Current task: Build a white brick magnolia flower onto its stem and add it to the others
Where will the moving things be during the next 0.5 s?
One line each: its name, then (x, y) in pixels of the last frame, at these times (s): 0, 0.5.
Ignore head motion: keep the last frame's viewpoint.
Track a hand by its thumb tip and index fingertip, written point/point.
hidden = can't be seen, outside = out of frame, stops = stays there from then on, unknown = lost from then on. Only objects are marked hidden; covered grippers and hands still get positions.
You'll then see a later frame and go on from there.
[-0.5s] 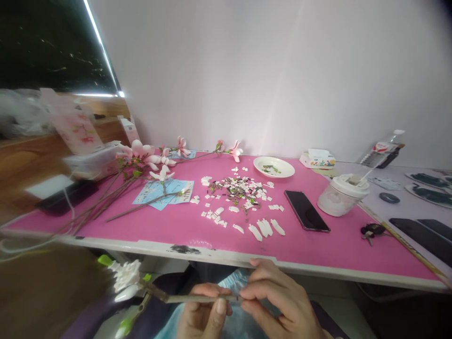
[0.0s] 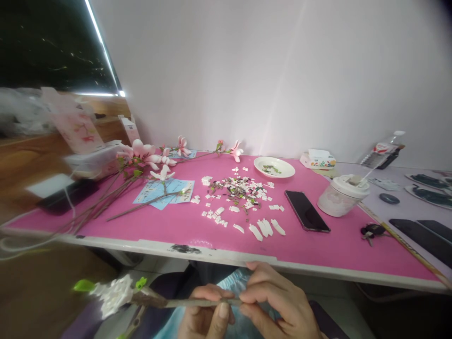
brick magnolia stem with white flower and bud: (173, 303) (183, 289)
right hand: (245, 296)/(247, 309) (251, 286)/(251, 294)

